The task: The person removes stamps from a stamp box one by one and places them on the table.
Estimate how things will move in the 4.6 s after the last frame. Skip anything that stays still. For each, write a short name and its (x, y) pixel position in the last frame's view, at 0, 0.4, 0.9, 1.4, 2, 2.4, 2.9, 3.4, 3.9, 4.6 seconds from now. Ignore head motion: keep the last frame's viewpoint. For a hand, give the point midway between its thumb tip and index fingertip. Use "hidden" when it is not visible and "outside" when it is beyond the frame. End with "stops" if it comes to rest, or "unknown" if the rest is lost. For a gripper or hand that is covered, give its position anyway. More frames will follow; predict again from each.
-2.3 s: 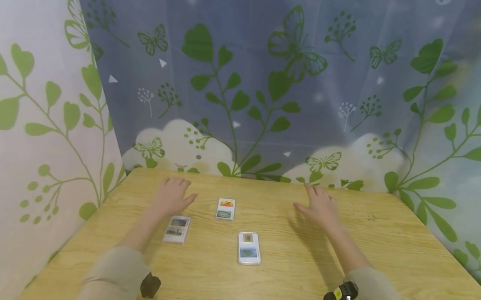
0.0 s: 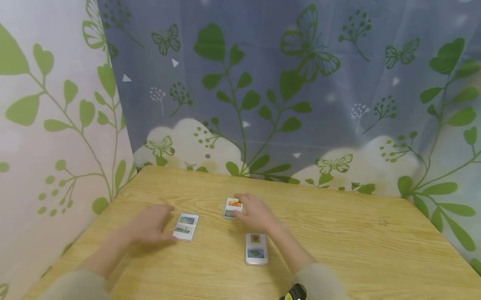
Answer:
right hand: (234, 201) (225, 204) (213, 207) (200, 214) (191, 219) stops

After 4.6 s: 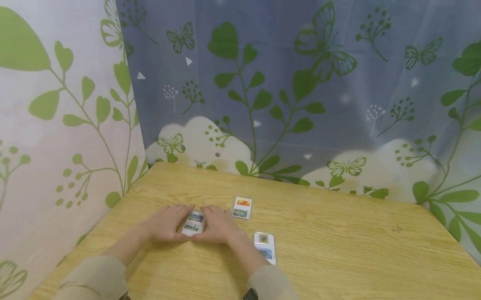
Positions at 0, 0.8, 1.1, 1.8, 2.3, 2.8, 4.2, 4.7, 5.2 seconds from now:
clear plastic stamp box lid: (195, 222) (195, 221) (198, 219) (212, 206) (221, 201) (243, 203) (220, 200) stops
right hand: (199, 217) (200, 215) (203, 213) (215, 203) (223, 197) (243, 195) (220, 196) stops

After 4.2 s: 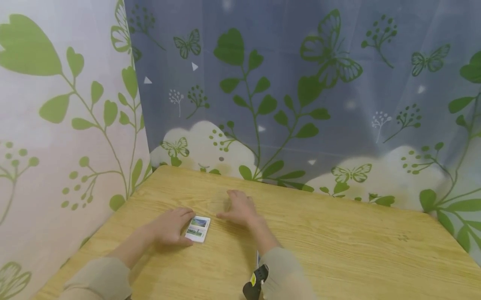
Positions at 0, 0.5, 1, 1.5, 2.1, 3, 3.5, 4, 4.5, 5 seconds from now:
right hand: (224, 200) (222, 203) (222, 200) (218, 198) (213, 208) (212, 215) stops

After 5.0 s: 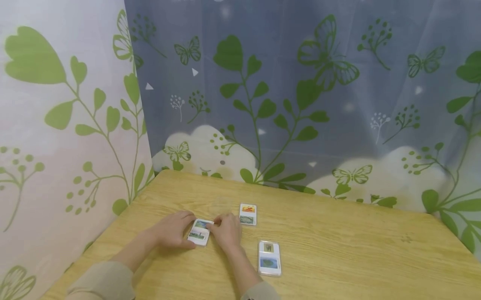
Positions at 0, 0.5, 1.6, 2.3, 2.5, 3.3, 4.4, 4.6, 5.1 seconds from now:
blue landscape stamp: (203, 224) (205, 223) (214, 210) (246, 201) (255, 201) (276, 212) stops
right hand: (212, 221) (214, 219) (224, 207) (254, 198) (263, 199) (282, 208) (285, 210) (285, 209) (288, 204)

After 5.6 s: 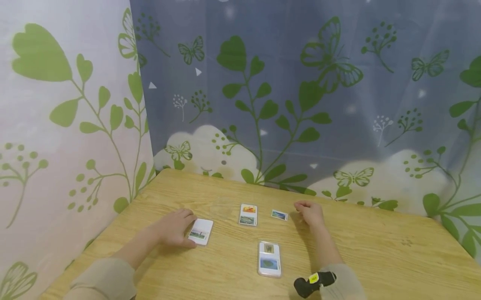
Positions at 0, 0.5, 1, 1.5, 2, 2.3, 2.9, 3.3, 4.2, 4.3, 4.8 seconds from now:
right hand: (293, 201) (288, 193) (278, 189) (261, 191) (241, 198) (231, 202) (219, 211) (216, 214) (212, 226) (212, 227) (210, 230)

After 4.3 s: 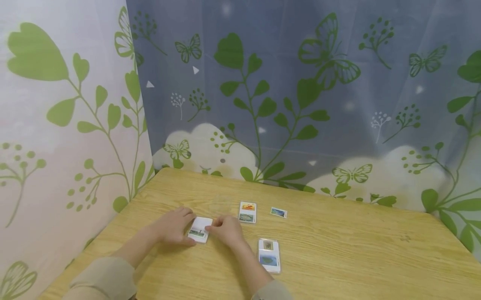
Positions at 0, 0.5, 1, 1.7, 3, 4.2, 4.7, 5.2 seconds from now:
green and white stamp: (197, 232) (197, 232) (197, 231) (197, 231) (198, 229) (202, 224) (211, 214) (224, 210)
right hand: (211, 225) (210, 228) (210, 228) (211, 228) (210, 227) (213, 221) (222, 211) (234, 205)

